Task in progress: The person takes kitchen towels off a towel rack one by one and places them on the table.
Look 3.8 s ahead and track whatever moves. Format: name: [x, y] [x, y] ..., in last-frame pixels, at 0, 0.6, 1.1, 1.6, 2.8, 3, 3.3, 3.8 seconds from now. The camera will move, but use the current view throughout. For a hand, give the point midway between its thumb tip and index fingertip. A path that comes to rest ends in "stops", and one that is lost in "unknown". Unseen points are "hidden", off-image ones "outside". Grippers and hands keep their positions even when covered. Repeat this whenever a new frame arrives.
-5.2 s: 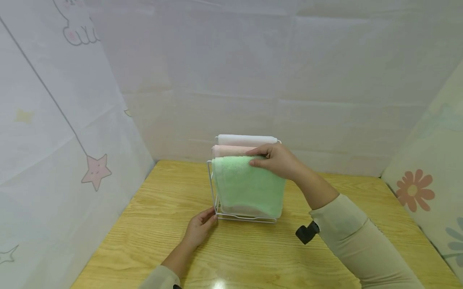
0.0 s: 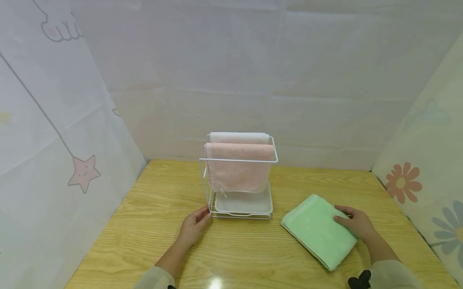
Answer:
green towel: [321, 230] [321, 229] [322, 229] [322, 224] [338, 215] [338, 215] [338, 215] [349, 208]
right hand: [328, 212] [328, 209] [312, 216] [306, 219] [309, 220] [301, 225] [298, 230] [311, 223]

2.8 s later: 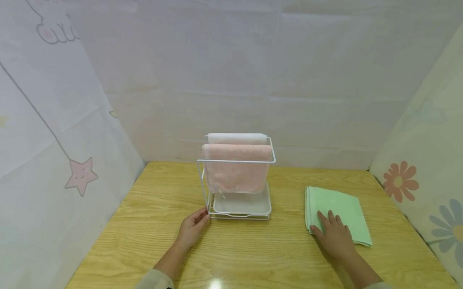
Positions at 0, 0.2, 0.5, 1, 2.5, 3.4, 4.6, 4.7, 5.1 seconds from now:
green towel: [336, 214] [336, 214] [336, 215] [347, 207] [358, 189] stops
right hand: [308, 220] [300, 225] [296, 230] [310, 223] [332, 204] [316, 170] [270, 137] [265, 137] [254, 137]

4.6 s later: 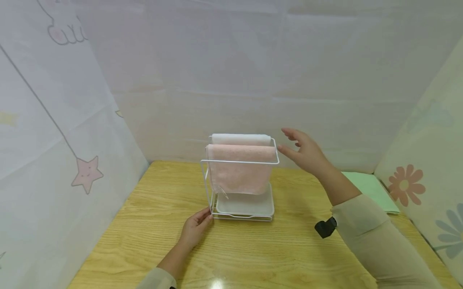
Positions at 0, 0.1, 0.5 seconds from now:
right hand: [273, 138] [269, 137] [257, 138]

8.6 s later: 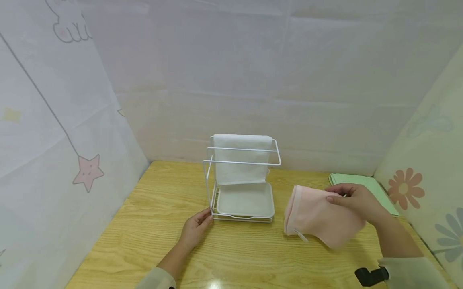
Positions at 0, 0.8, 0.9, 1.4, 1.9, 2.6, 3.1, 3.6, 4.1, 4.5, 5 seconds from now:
pink towel: hidden [317, 219] [317, 219] [319, 228] [319, 231] [317, 231] [317, 226] [313, 218] [313, 211] stops

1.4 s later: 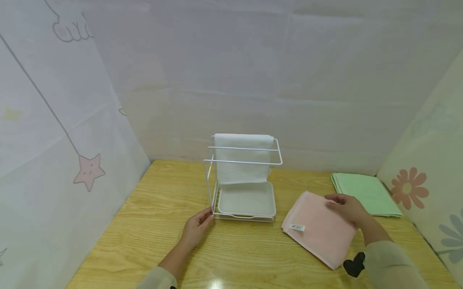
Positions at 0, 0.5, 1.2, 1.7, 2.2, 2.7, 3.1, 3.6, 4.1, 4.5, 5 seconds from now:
pink towel: [321, 228] [320, 231] [319, 231] [319, 226] [315, 218] [315, 211] [316, 211] [315, 211] [313, 199] [313, 195] [313, 189]
right hand: [319, 201] [319, 210] [322, 209] [310, 230] [305, 228] [309, 222] [302, 220] [294, 227] [297, 218] unknown

